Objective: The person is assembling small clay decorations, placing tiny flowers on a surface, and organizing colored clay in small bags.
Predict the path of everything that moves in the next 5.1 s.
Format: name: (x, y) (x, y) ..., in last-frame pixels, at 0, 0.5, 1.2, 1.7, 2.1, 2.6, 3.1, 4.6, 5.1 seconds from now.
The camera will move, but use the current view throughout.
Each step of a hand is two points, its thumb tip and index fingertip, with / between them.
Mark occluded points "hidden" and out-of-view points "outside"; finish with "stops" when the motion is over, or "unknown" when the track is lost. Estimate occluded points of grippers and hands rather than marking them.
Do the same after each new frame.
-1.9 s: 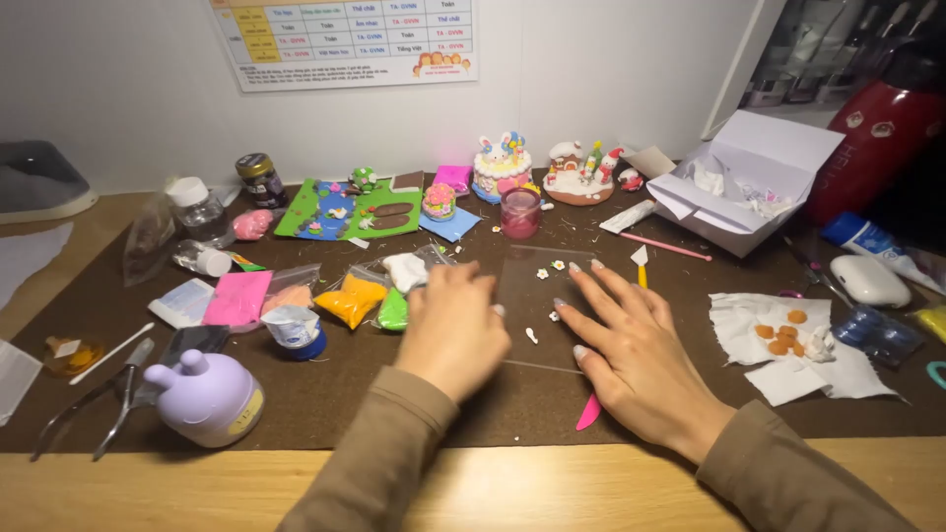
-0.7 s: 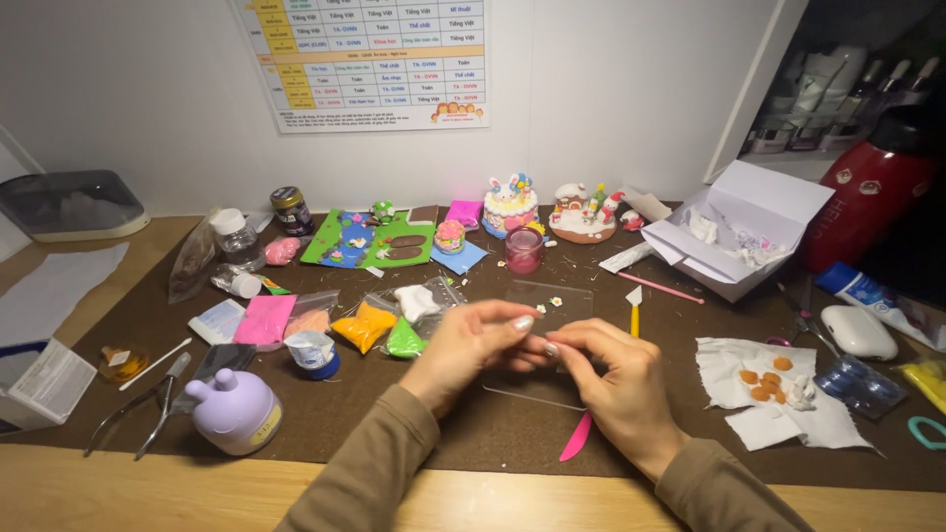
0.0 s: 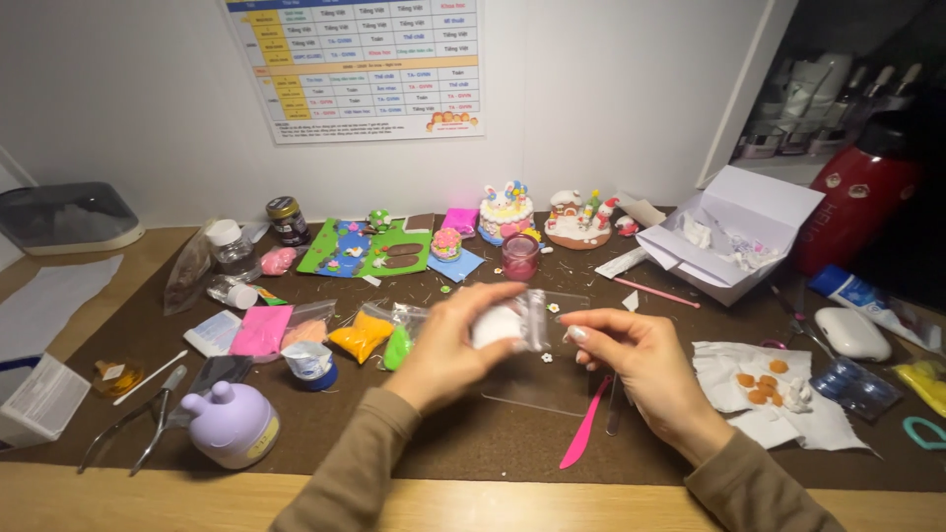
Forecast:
small bag of white clay: (504, 324) (534, 341) (539, 366) (545, 344) (550, 375) (532, 409) (556, 402) (471, 340) (474, 332)
left hand: (521, 345)/(524, 288) (536, 362)/(552, 311) (546, 326)/(534, 369) (553, 347)/(531, 372) (546, 338)/(534, 369) (561, 354)/(542, 402) (567, 366)/(537, 393) (566, 345)/(534, 310) (548, 350)/(515, 269)
right hand: (573, 335)/(562, 319) (566, 347)/(560, 353) (558, 347)/(548, 360) (560, 360)/(553, 369) (554, 363)/(540, 362) (558, 386)/(575, 400) (569, 380)/(579, 392) (522, 284)/(528, 321) (529, 337)/(532, 338)

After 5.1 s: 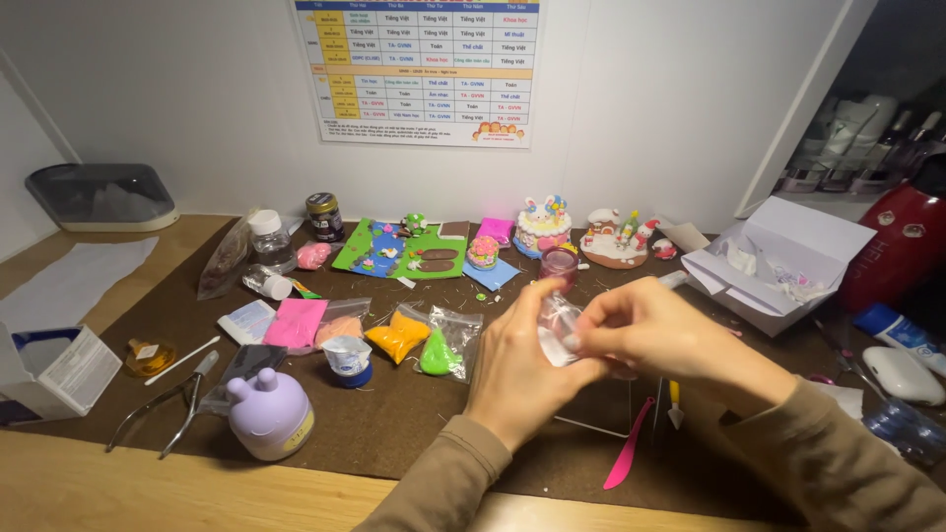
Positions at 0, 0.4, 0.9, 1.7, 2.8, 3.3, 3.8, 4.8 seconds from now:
small bag of white clay: (557, 334) (565, 351) (567, 362) (557, 389) (451, 387) stops
small bag of orange clay: hidden hidden hidden hidden (434, 287) (563, 371) (565, 375) (595, 362)
left hand: (598, 364)/(567, 280) (563, 305)/(566, 309) (569, 324)/(569, 328) (571, 341)/(556, 361) (435, 302)/(423, 260) (553, 382)/(557, 336) (557, 385)/(560, 336) (583, 329)/(565, 369)
right hand: (574, 350)/(576, 351) (597, 342)/(593, 340) (579, 349)/(575, 351) (566, 359)/(592, 384) (608, 314)/(623, 352) (591, 360)/(587, 378) (593, 359)/(587, 380) (586, 347)/(608, 377)

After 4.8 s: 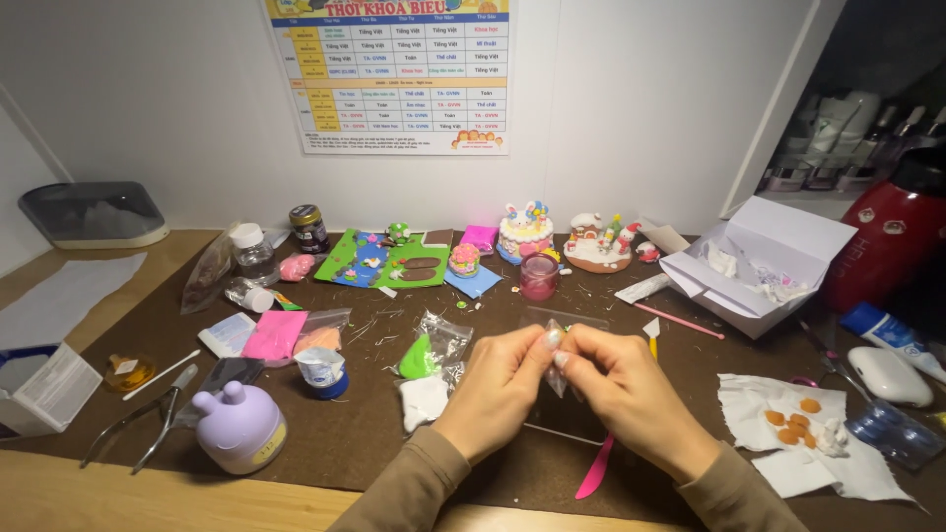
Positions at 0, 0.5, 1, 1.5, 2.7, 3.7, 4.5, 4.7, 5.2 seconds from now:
small bag of orange clay: (556, 369) (558, 369) (556, 364) (551, 352) (554, 353) (557, 359) (514, 329) (514, 330) (537, 346)
left hand: (553, 336)/(536, 377) (556, 335)/(547, 377) (595, 412)/(559, 293) (549, 385)/(552, 327) (541, 380)/(548, 329) (544, 381)/(550, 337) (513, 357)/(502, 310) (514, 357)/(502, 308) (551, 384)/(528, 331)
right hand: (559, 354)/(580, 384) (561, 349)/(573, 382) (573, 356)/(599, 354) (576, 368)/(562, 365) (573, 365)/(561, 365) (583, 372)/(571, 378) (593, 369)/(587, 369) (592, 367)/(588, 366) (574, 346)/(566, 345)

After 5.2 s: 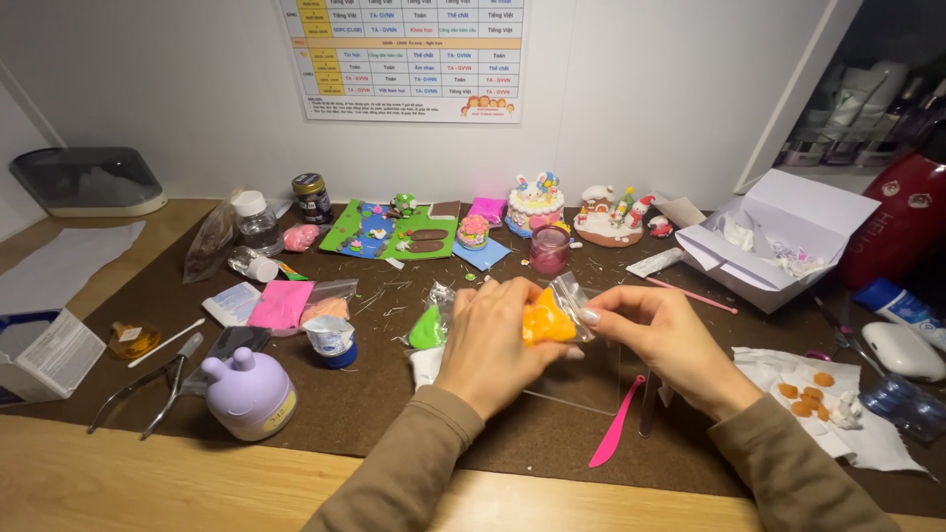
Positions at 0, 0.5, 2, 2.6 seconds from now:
small bag of orange clay: (550, 318) (543, 346) (468, 309) hidden
left hand: (564, 356)/(541, 302) (549, 303)/(552, 314) (449, 289)/(445, 298) (461, 285)/(441, 269)
right hand: (588, 318)/(579, 318) (569, 336)/(566, 340) unknown

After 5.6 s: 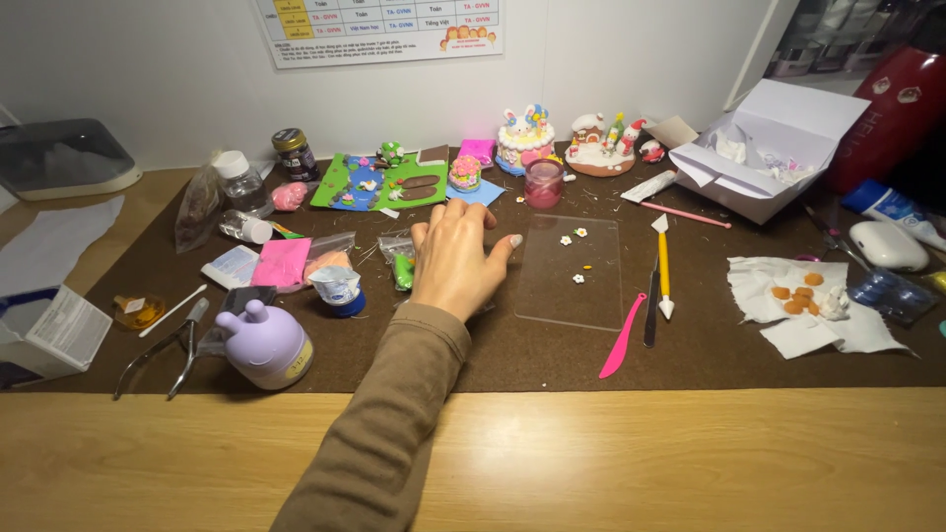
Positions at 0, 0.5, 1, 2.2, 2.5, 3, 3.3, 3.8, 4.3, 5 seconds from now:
tiny piece of orange clay: (587, 267) (587, 267) (587, 267) (577, 248) (580, 249) hidden hidden hidden hidden hidden
left hand: (510, 243)/(491, 229) (510, 243)/(490, 230) (533, 250)/(527, 245) (571, 247)/(580, 252) (573, 250)/(580, 254) (565, 253)/(570, 256) (534, 263)/(550, 263) (573, 229)/(584, 254) (550, 225)/(555, 224) (541, 258)/(544, 258)

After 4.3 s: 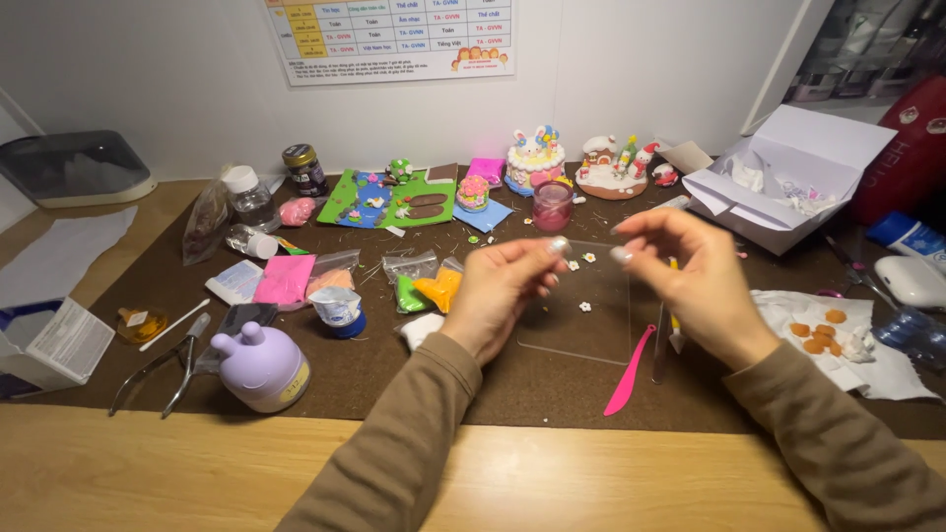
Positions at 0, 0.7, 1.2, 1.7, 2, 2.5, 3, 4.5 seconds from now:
light pink sculpting stick: (706, 244) (706, 244) (706, 244) (704, 259) (744, 253) (771, 307) (740, 358) (628, 267)
left hand: (558, 249)/(563, 248) (548, 282)/(552, 282) (555, 288)/(549, 291) (566, 287)/(550, 293) (566, 279)/(546, 292) (561, 286)/(544, 289) (558, 282)/(559, 283) (584, 330)/(582, 300)
right hand: (616, 257)/(619, 227) (698, 329)/(683, 326) (727, 264)/(727, 252) (713, 275)/(733, 268) (744, 264)/(705, 224) (741, 258)/(729, 265) (723, 317)/(713, 343) (624, 267)/(631, 237)

